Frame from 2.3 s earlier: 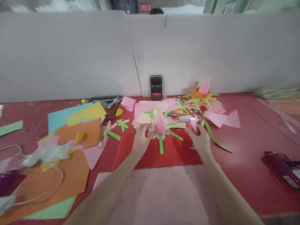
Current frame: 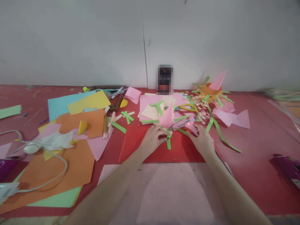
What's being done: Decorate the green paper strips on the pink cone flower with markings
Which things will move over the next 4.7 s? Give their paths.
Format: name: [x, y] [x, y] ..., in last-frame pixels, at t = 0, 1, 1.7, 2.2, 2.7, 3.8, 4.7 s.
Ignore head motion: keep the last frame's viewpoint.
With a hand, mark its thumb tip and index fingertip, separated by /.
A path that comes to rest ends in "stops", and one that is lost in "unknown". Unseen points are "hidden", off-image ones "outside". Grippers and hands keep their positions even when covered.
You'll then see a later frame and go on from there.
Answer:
small pink hot glue gun: [187, 124] [187, 123] [187, 124] [186, 125] [192, 123] [195, 122] [196, 122]
right hand: [187, 131]/[192, 125] [189, 131]/[192, 126] [190, 131]/[192, 125] [188, 132]/[191, 127] [192, 131]/[196, 125] [194, 129]/[200, 123] [193, 130]/[200, 123]

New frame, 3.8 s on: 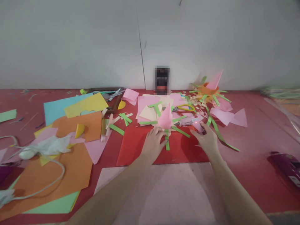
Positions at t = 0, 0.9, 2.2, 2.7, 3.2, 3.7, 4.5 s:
small pink hot glue gun: [194, 122] [194, 122] [193, 122] [199, 119] [204, 117] stops
left hand: [166, 140]/[167, 137] [165, 140]/[166, 134] [165, 139]/[167, 133] [161, 129]/[161, 126] [170, 112]/[168, 107] [168, 109]/[169, 102] [166, 111]/[169, 102]
right hand: [192, 129]/[198, 123] [191, 130]/[198, 123] [191, 130]/[197, 123] [195, 126]/[201, 123] [200, 124]/[203, 124] unknown

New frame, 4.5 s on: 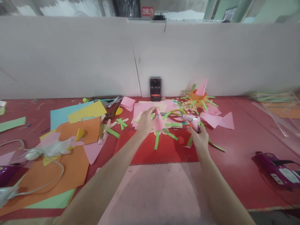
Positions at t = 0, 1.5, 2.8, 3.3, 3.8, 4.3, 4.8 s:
small pink hot glue gun: [193, 120] [179, 127] [180, 126] [179, 126] [181, 125] [177, 127] [177, 127]
left hand: [157, 116]/[159, 108] [146, 135]/[148, 130] [152, 139]/[156, 132] [153, 139]/[157, 133] [152, 140]/[159, 139] [153, 142]/[160, 146] [153, 142]/[160, 146]
right hand: [189, 127]/[192, 126] [178, 135]/[183, 129] [178, 134]/[184, 128] [177, 134]/[183, 128] [178, 132]/[184, 128] [176, 134]/[180, 128] [177, 134]/[180, 128]

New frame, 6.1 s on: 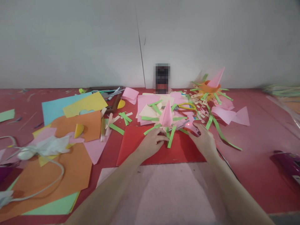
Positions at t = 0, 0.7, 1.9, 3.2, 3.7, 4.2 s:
small pink hot glue gun: [187, 123] [188, 125] [202, 116] stops
left hand: [163, 139]/[170, 143] [162, 140]/[169, 144] [161, 135]/[165, 136] [168, 143]/[170, 133] [167, 143]/[169, 134] [168, 143]/[171, 136]
right hand: [189, 131]/[192, 124] [189, 133]/[191, 125] [199, 125]/[203, 123] stops

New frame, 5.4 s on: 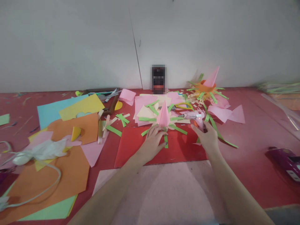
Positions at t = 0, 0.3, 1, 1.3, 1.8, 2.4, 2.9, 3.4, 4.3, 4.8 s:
pink paper cone flower with green strips: [164, 117] [163, 118] [164, 118] [163, 118] [163, 118] [165, 117] [167, 110] [165, 114] [162, 115] [162, 116]
small pink hot glue gun: [196, 116] [196, 116] [195, 117] [195, 117] [194, 117] [202, 116] [204, 115] [199, 115] [186, 120] [186, 121]
left hand: [165, 143]/[168, 137] [165, 143]/[168, 137] [165, 143]/[169, 138] [165, 143]/[169, 137] [164, 143]/[169, 137] [160, 110]/[160, 105] [166, 100]/[166, 96] [163, 106]/[165, 100] [163, 137]/[163, 127] [164, 138]/[162, 132]
right hand: [193, 126]/[198, 122] [193, 125]/[198, 122] [192, 126]/[197, 122] [192, 126]/[197, 122] [192, 126]/[197, 122] [196, 123]/[200, 123] [199, 122]/[201, 123] [195, 123]/[199, 121] [184, 129]/[189, 123] [183, 129]/[190, 123]

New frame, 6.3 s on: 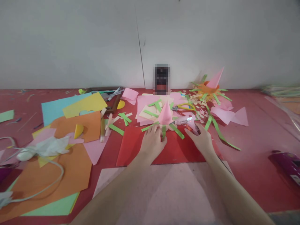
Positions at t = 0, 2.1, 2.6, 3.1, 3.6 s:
small pink hot glue gun: [188, 121] [221, 122] [223, 122] [226, 121] [227, 125]
right hand: [186, 129]/[192, 124] [218, 126]/[224, 126] unknown

